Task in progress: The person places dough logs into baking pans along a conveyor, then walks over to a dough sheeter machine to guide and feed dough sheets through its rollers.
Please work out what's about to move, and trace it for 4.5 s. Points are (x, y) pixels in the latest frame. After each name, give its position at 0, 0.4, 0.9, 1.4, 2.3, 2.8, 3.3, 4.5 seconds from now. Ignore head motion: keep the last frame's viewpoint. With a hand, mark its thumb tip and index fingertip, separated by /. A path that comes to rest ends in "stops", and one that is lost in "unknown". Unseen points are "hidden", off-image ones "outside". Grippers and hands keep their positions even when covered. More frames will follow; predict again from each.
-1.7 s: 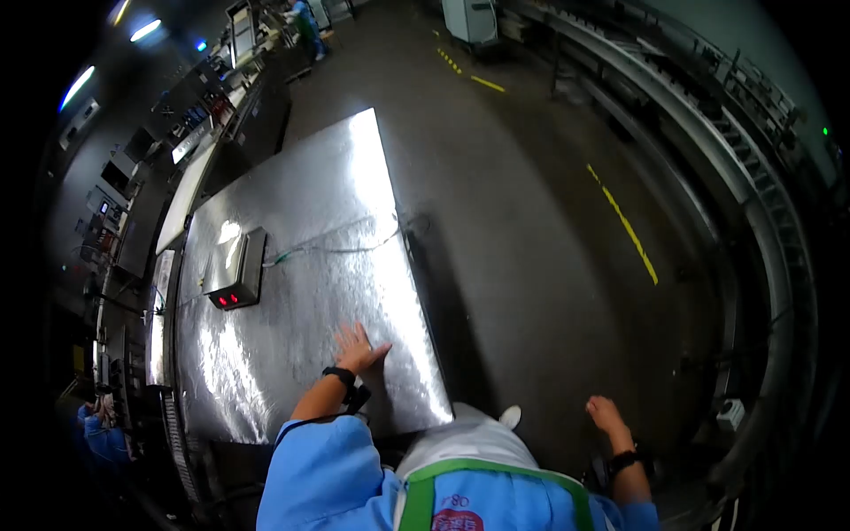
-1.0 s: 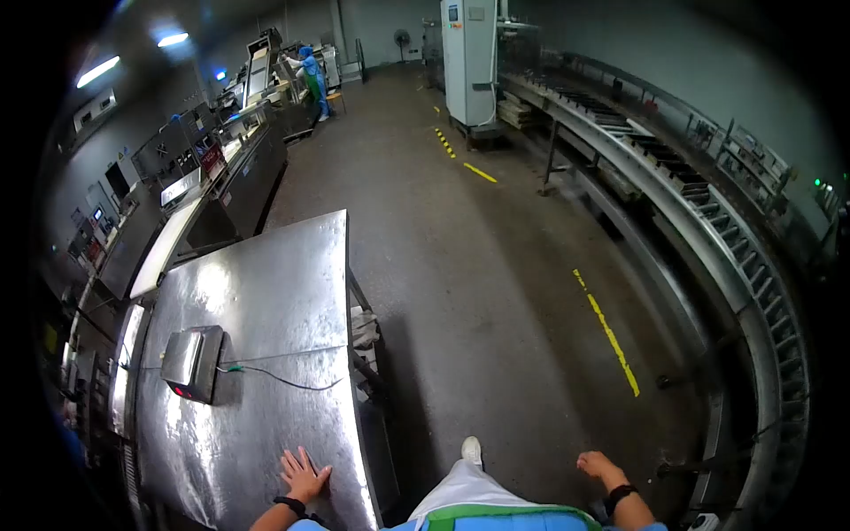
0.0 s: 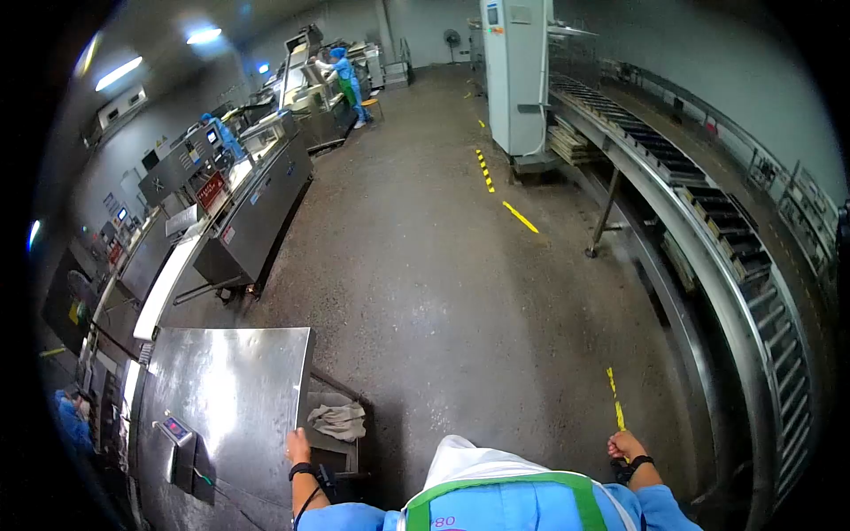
left hand: (304, 431)/(296, 432) (292, 386)/(275, 391) (284, 355)/(270, 363) (298, 337)/(293, 349) (306, 210)/(306, 214) (308, 221)/(309, 223) (298, 221)/(297, 223) (291, 128)/(290, 128)
right hand: (610, 438)/(608, 444) (550, 357)/(549, 362) (522, 283)/(522, 288) (474, 207)/(477, 209) (410, 177)/(412, 180) (399, 154)/(402, 156) (379, 148)/(382, 149) (364, 125)/(366, 126)

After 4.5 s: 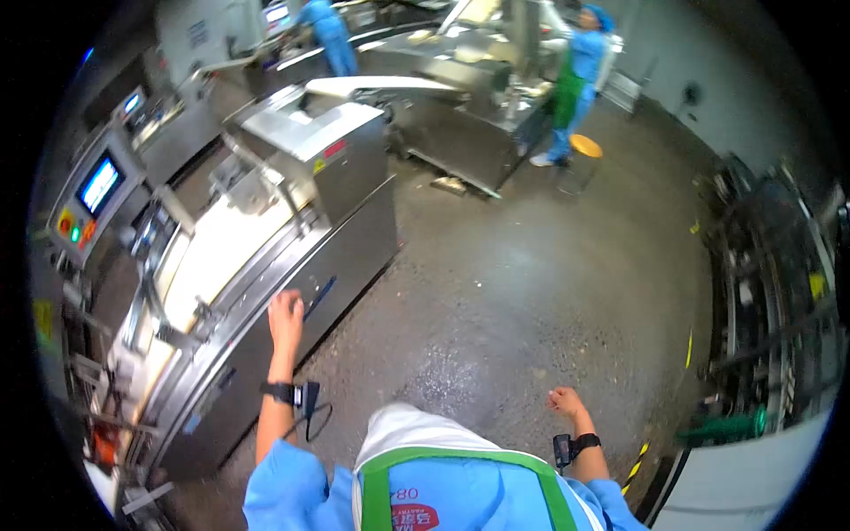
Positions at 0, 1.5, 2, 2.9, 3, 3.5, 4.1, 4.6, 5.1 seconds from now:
left hand: (299, 305)/(295, 296) (236, 184)/(227, 174) (274, 135)/(267, 124) (295, 109)/(289, 102) (296, 108)/(290, 101) (335, 91)/(328, 85) (386, 64)/(381, 59) (387, 52)/(380, 47) (373, 51)/(365, 50)
right hand: (548, 398)/(548, 406) (562, 251)/(561, 257) (555, 269)/(554, 275) (557, 309)/(556, 314) (557, 310)/(556, 315) (549, 299)/(547, 303) (564, 270)/(562, 273) (514, 146)/(517, 152) (474, 78)/(476, 82)

